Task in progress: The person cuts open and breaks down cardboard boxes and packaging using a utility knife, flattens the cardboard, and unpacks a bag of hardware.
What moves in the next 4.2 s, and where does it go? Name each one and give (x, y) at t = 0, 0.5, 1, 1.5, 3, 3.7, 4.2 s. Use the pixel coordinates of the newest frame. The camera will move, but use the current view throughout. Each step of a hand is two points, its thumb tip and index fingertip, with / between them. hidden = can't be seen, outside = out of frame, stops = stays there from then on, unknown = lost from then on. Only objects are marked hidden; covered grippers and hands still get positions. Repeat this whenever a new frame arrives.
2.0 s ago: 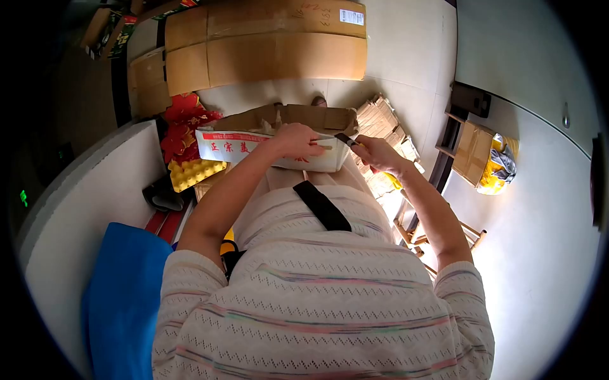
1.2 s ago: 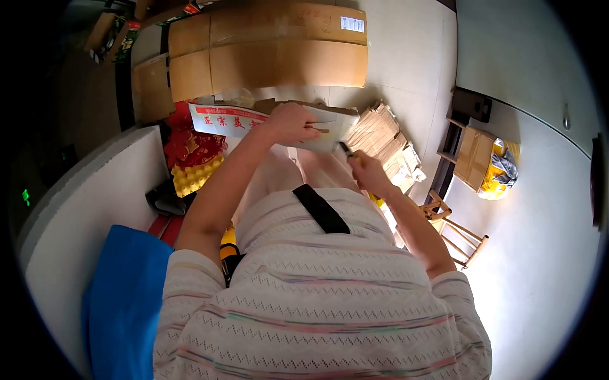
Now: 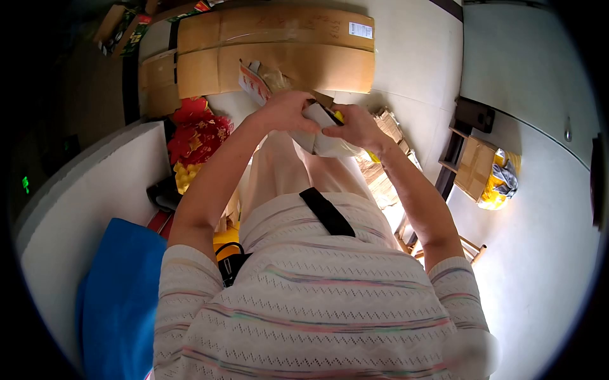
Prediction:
yellow utility knife: (352, 133) (404, 126) (390, 127) (386, 123) (372, 142) (358, 168) (378, 151)
white printed cardboard box with brown inside: (297, 114) (306, 111) (307, 120) (303, 112) (274, 129) (259, 130) (262, 126)
left hand: (313, 130)/(314, 103) (261, 97)/(262, 88) (212, 86)/(208, 68) (315, 124)/(313, 111) (305, 118)/(296, 122) stops
right hand: (328, 133)/(331, 120) (383, 128)/(382, 112) (371, 129)/(380, 125) (369, 113)/(362, 93) (346, 115)/(352, 129) (337, 144)/(343, 152) (361, 128)/(364, 139)

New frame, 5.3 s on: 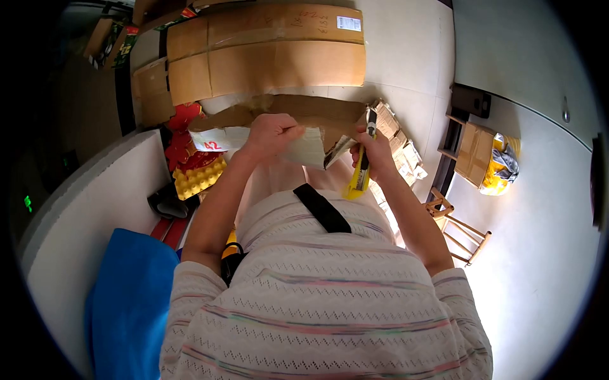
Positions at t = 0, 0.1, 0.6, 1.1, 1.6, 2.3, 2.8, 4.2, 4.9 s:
yellow utility knife: (364, 158) (365, 155) (371, 154) (363, 146) (313, 155) (330, 156) (378, 118) (360, 147) (370, 113)
white printed cardboard box with brown inside: (281, 128) (279, 133) (292, 111) (302, 85) (278, 103) (275, 102) (287, 88) (253, 113) (270, 111)
left hand: (303, 130)/(298, 131) (303, 127)/(297, 128) (288, 147)/(286, 142) (315, 138)/(307, 133) (289, 33)/(284, 28) (287, 51)/(287, 48) (278, 107)/(292, 89) (298, 103)/(291, 108) (307, 126)/(304, 124)
right hand: (359, 135)/(359, 129) (359, 134)/(359, 129) (365, 140)/(367, 131) (354, 132)/(355, 121) (309, 158)/(309, 145) (312, 151)/(313, 145) (362, 93)/(362, 105) (342, 118)/(343, 132) (341, 112)/(347, 107)

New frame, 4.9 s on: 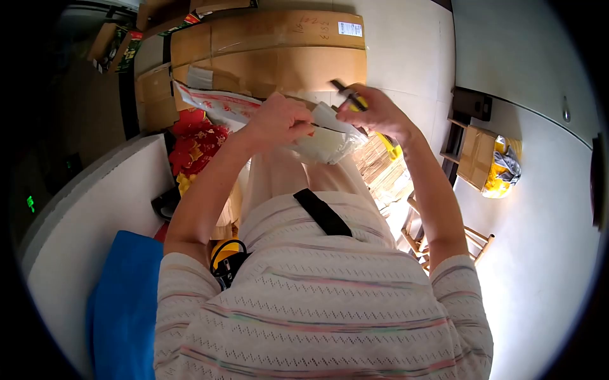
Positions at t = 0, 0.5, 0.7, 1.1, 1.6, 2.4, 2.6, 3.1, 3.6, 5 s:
yellow utility knife: (369, 117) (374, 120) (371, 133) (368, 142) (376, 164) (376, 230) (376, 239) (398, 254) (377, 260) (363, 261)
white printed cardboard box with brown inside: (271, 116) (295, 103) (304, 109) (292, 129) (285, 134) (319, 177) (337, 191) (388, 195) (379, 194) (362, 189)
left hand: (307, 130)/(304, 129) (286, 160)/(286, 147) (293, 173)/(294, 157) (285, 175)/(293, 168) (276, 192)/(281, 172) (309, 224)/(320, 217) (329, 238)/(340, 233) (378, 231)/(386, 231) (372, 236)/(371, 235) (356, 127)/(353, 123)
right hand: (340, 116)/(347, 111) (365, 126)/(367, 122) (363, 131)/(364, 128) (356, 141)/(358, 135) (367, 165)/(368, 160) (372, 204)/(373, 210) (376, 223)/(378, 221) (411, 242)/(409, 240) (387, 245)/(383, 248) (369, 253)/(367, 250)

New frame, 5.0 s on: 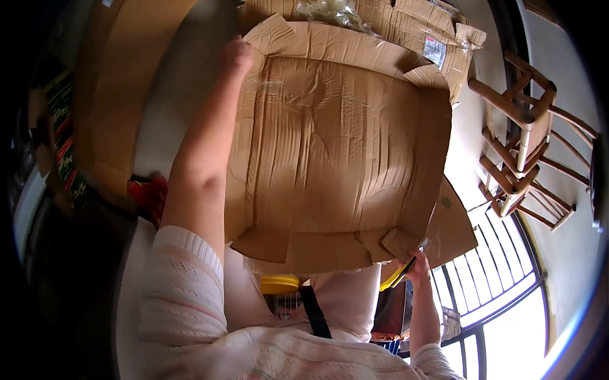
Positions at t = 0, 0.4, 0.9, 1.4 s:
yellow utility knife: (400, 273) (401, 273) (418, 256) (451, 251)
white printed cardboard box with brown inside: (333, 147) (341, 146) (346, 135) (348, 136)
left hand: (248, 42)/(242, 41) (348, 119)/(351, 98) (343, 113)/(347, 95) (342, 112)/(346, 95)
right hand: (411, 251)/(408, 245) (411, 252)/(408, 246) (429, 232)/(424, 231) (453, 225)/(451, 216)

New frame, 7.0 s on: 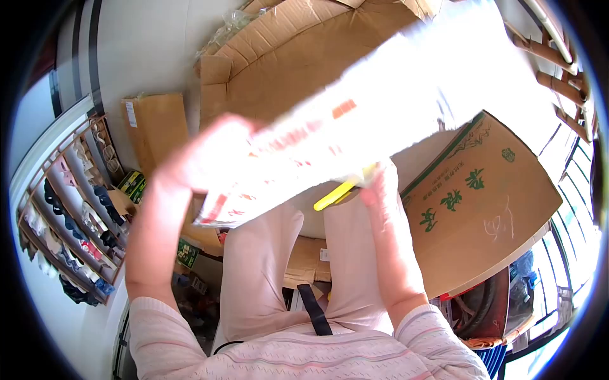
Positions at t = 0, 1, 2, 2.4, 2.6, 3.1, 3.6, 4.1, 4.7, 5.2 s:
yellow utility knife: (344, 189) (446, 89) (420, 133) (424, 121) (391, 83) (357, 56) (360, 70) (372, 44) (400, 38) (404, 43)
white cardboard box with red lettering: (357, 123) (288, 56) (297, 97) (294, 85) (291, 86) (278, 92) (281, 91) (282, 91) (296, 80) (303, 76)
left hand: (253, 164)/(271, 135) (194, 105)/(203, 58) (330, 98)/(325, 58) (321, 63)/(313, 39) (318, 60)/(311, 37) (285, 73)/(273, 50) (259, 92)/(248, 75) (260, 93)/(246, 75) (260, 84)/(246, 70) unknown
right hand: (373, 145)/(367, 146) (455, 64)/(456, 36) (416, 112)/(414, 109) (420, 96)/(420, 84) (372, 50)/(381, 47) (345, 55)/(352, 44) (338, 59)/(348, 47) (331, 44)/(347, 39) (353, 16)/(381, 17) (370, 33)/(379, 29)

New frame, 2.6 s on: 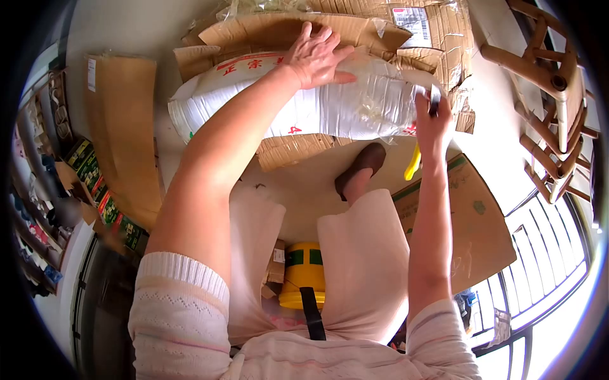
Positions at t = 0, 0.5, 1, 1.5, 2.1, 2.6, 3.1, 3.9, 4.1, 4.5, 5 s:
yellow utility knife: (422, 138) (392, 89) (391, 106) (424, 94) (469, 119) (449, 102) (440, 94) (409, 140) (397, 118) (400, 116) (396, 122)
white cardboard box with red lettering: (309, 98) (290, 100) (289, 96) (291, 96) (308, 86) (316, 83) (308, 84) (319, 80) (309, 84) (293, 88) (303, 88)
left hand: (351, 79)/(350, 47) (317, 87)/(313, 52) (258, 87)/(252, 63) (258, 87)/(250, 61) (260, 75)/(249, 53) unknown
right hand: (419, 97)/(425, 95) (381, 83)/(390, 73) (371, 84)/(385, 74) (376, 69)/(391, 68) (433, 66)/(452, 76) (419, 74)/(426, 71) (408, 66)/(415, 68) (399, 83)/(398, 93) (388, 81)/(390, 88) (391, 79)/(394, 85) (391, 80)/(392, 91)

